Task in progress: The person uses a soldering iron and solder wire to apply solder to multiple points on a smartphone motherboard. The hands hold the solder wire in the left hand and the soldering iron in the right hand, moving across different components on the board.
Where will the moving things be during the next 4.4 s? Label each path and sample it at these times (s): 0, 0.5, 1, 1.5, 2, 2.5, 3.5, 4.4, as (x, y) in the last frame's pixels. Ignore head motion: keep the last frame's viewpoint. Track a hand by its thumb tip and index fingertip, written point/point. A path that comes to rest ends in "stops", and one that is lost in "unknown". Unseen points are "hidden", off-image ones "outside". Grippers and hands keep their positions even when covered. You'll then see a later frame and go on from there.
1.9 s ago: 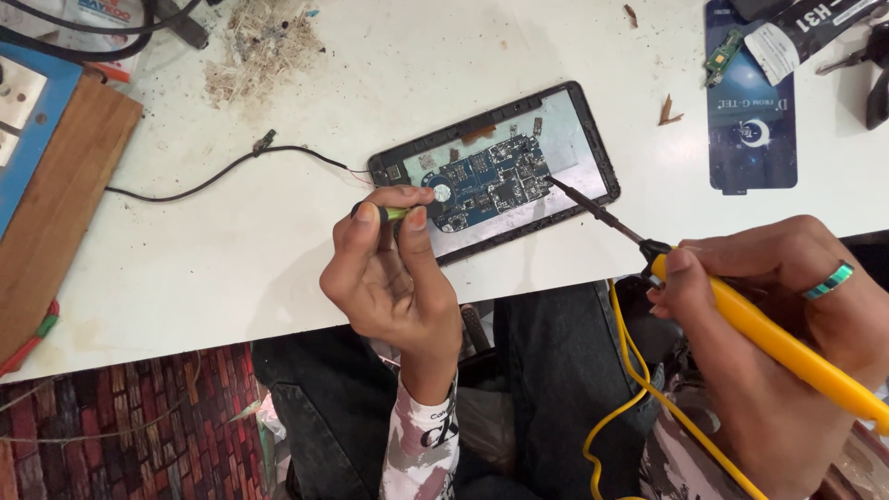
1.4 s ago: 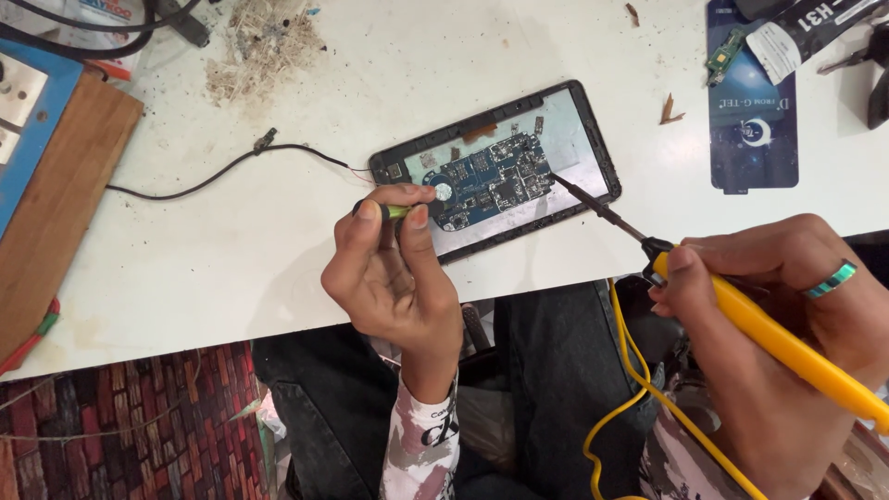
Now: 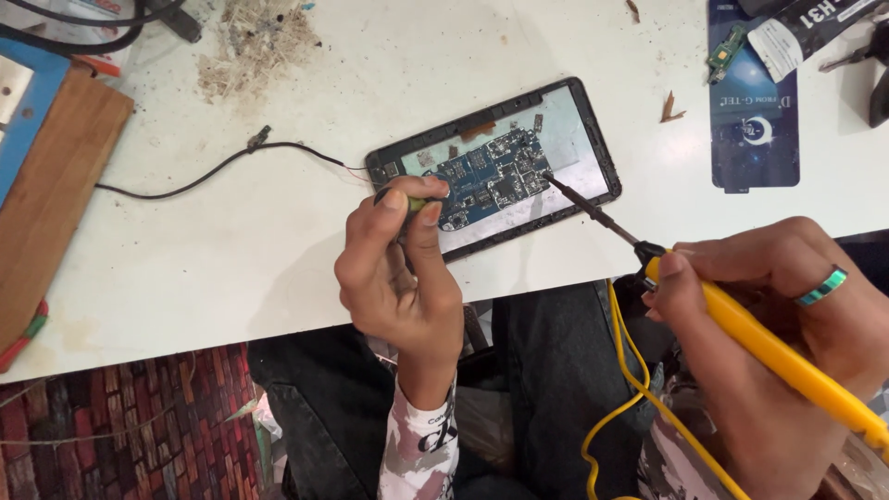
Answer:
yellow soldering iron: (728, 311) (696, 268) (738, 288) outside outside outside (827, 257) (823, 254)
small green screwdriver with black cap: (411, 203) (465, 169) (487, 170) (567, 174) (592, 240) (586, 231) (535, 199) (518, 197)
left hand: (427, 208)/(391, 196) (472, 163)/(466, 141) (494, 166)/(500, 141) (566, 180)/(592, 144) (586, 229)/(620, 191) (573, 232)/(581, 223) (541, 208)/(533, 167) (548, 201)/(556, 158)
right hand: (667, 257)/(688, 272) (651, 227)/(670, 236) (682, 236)/(705, 246) (823, 262)/(837, 279) (831, 323)/(861, 338) (835, 312)/(882, 274) (791, 223)/(827, 231) (782, 220)/(816, 223)

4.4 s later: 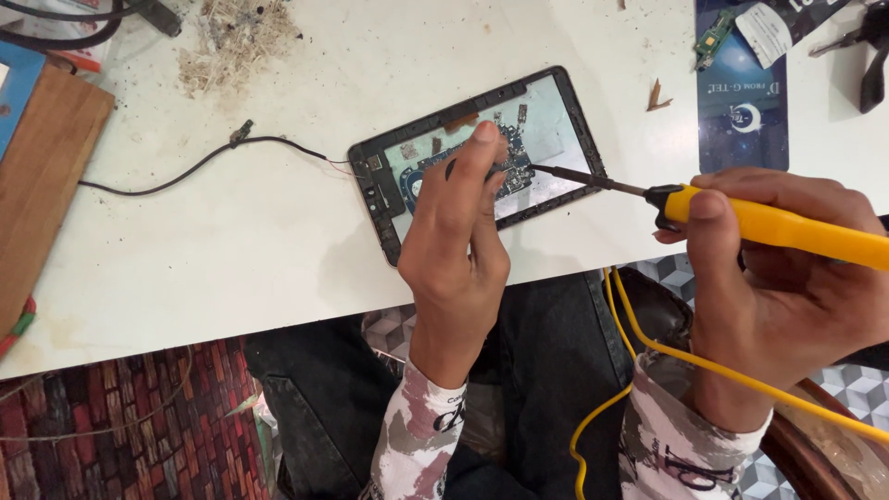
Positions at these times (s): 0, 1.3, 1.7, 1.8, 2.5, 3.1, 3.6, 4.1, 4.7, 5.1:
yellow soldering iron: (749, 219) (717, 200) (722, 197) (716, 195) (706, 199) (701, 199) (699, 198) (701, 198) (700, 198) (709, 189)
small green screwdriver with black cap: (456, 169) (456, 150) (460, 148) (458, 147) (452, 151) (455, 150) (453, 150) (457, 149) stops
right hand: (711, 186)/(744, 189) (686, 167)/(709, 170) (687, 168)/(712, 170) (683, 169)/(710, 171) (669, 169)/(693, 172) (668, 177)/(693, 177) (666, 172)/(686, 176) (670, 173)/(692, 176) (669, 171)/(690, 174) (680, 164)/(698, 172)

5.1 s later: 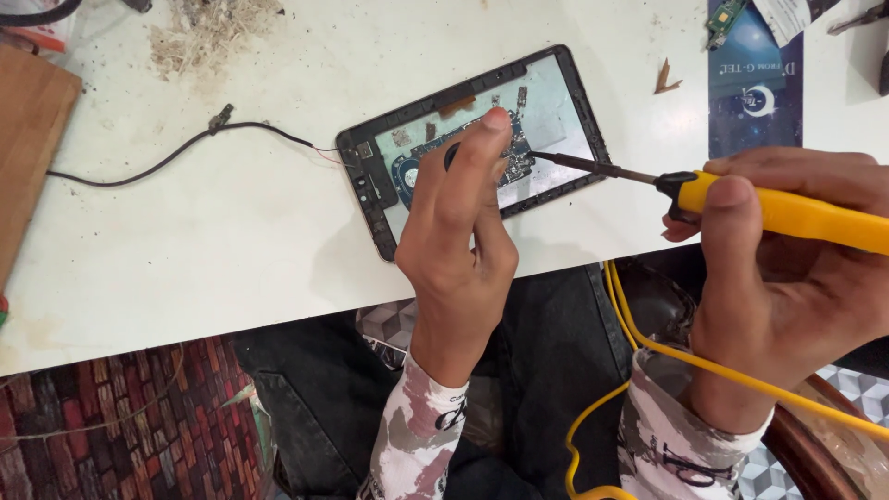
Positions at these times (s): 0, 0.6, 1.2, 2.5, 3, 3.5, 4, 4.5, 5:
yellow soldering iron: (763, 208) (776, 210) (790, 203) (751, 196) (745, 193) (748, 201) (744, 196) stops
small green screwdriver with black cap: (454, 156) (443, 159) (452, 156) (444, 145) stops
left hand: (492, 166)/(484, 133) (489, 166)/(476, 134) (501, 162)/(491, 127) (491, 155)/(475, 123) (488, 151)/(471, 122) (485, 154)/(471, 124) (480, 153)/(461, 122) (488, 153)/(471, 124) (485, 151)/(467, 116)
right hand: (726, 176)/(747, 185) (742, 174)/(763, 188) (753, 175)/(784, 182) (716, 174)/(735, 179) (712, 175)/(728, 179) (719, 187)/(728, 186) (715, 178)/(722, 187) (717, 172)/(726, 177) (724, 178)/(731, 187)

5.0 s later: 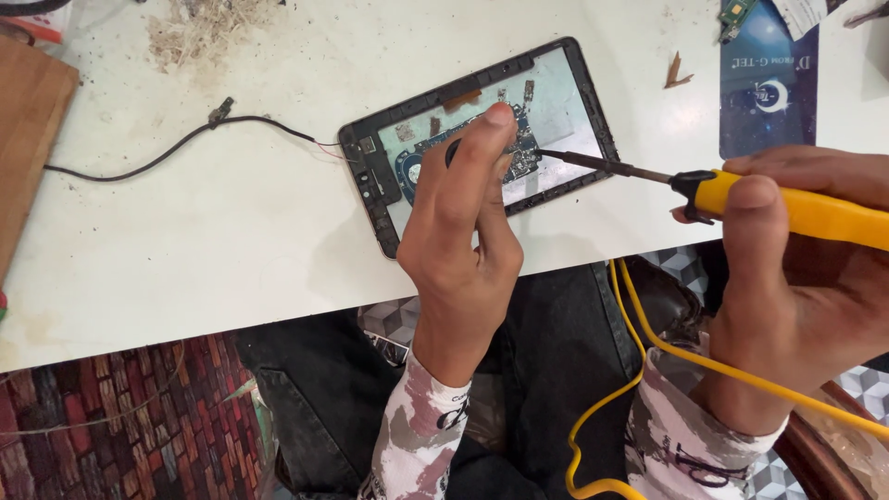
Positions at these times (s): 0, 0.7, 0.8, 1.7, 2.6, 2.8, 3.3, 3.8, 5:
yellow soldering iron: (782, 208) (767, 212) (772, 213) (781, 212) (746, 212) (740, 216) (724, 227) (731, 222) (743, 216)
left hand: (502, 160)/(488, 128) (493, 162)/(477, 137) (493, 160)/(477, 134) (497, 159)/(481, 129) (493, 158)/(477, 128) (493, 160)/(477, 131) (491, 164)/(475, 141) (491, 163)/(475, 136) (492, 158)/(477, 134)
right hand: (754, 193)/(761, 202) (741, 197)/(744, 210) (743, 201)/(746, 210) (751, 188)/(763, 189) (710, 196)/(726, 196) (703, 194)/(721, 199) (693, 204)/(713, 208) (699, 200)/(713, 208) (712, 200)/(722, 204)

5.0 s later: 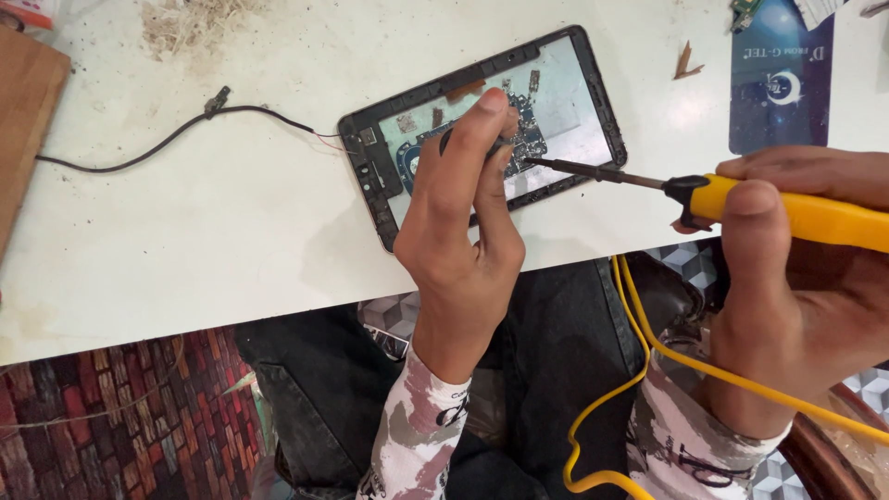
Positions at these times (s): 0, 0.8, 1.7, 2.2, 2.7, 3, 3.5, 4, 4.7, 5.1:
yellow soldering iron: (778, 212) (773, 209) (785, 207) (795, 200) (798, 196) (799, 199) (786, 197) (775, 201) (768, 202) (792, 204)
right hand: (743, 195)/(753, 200) (737, 189)/(748, 202) (759, 188)/(763, 190) (766, 185)/(762, 196) (777, 186)/(770, 185) (775, 189)/(768, 196) (767, 185)/(764, 192) (751, 193)/(748, 198) (747, 194)/(745, 200) (758, 194)/(755, 204)

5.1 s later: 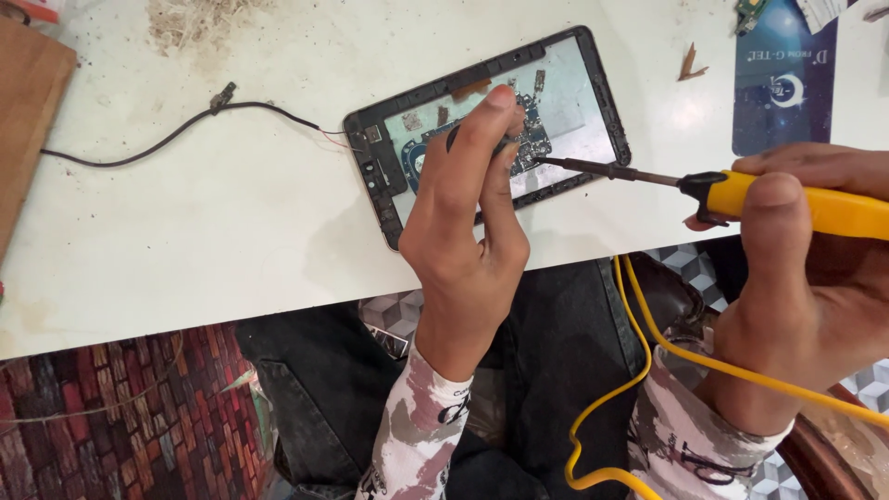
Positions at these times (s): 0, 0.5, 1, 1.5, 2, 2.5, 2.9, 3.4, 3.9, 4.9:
yellow soldering iron: (797, 206) (790, 210) (785, 209) (773, 214) (766, 212) (794, 185) (874, 237) (815, 244) (794, 236) (774, 216)
small green screwdriver with black cap: (456, 139) (452, 142) (454, 144) (451, 148) (449, 148) (402, 111) (384, 132) (346, 143) (359, 140) hidden
left hand: (505, 148)/(491, 116) (505, 150)/(491, 121) (503, 149)/(489, 124) (499, 153)/(484, 129) (497, 152)/(482, 129) (458, 123)/(429, 67) (454, 147)/(410, 70) (423, 157)/(364, 82) (431, 151)/(383, 96) unknown
right hand: (765, 195)/(761, 205) (765, 198)/(762, 205) (760, 202)/(757, 206) (749, 204)/(748, 212) (738, 202)/(740, 205) (753, 156)/(777, 162) (817, 173)/(846, 183) (766, 178)/(800, 192) (754, 176)/(784, 189) (737, 171)/(767, 183)

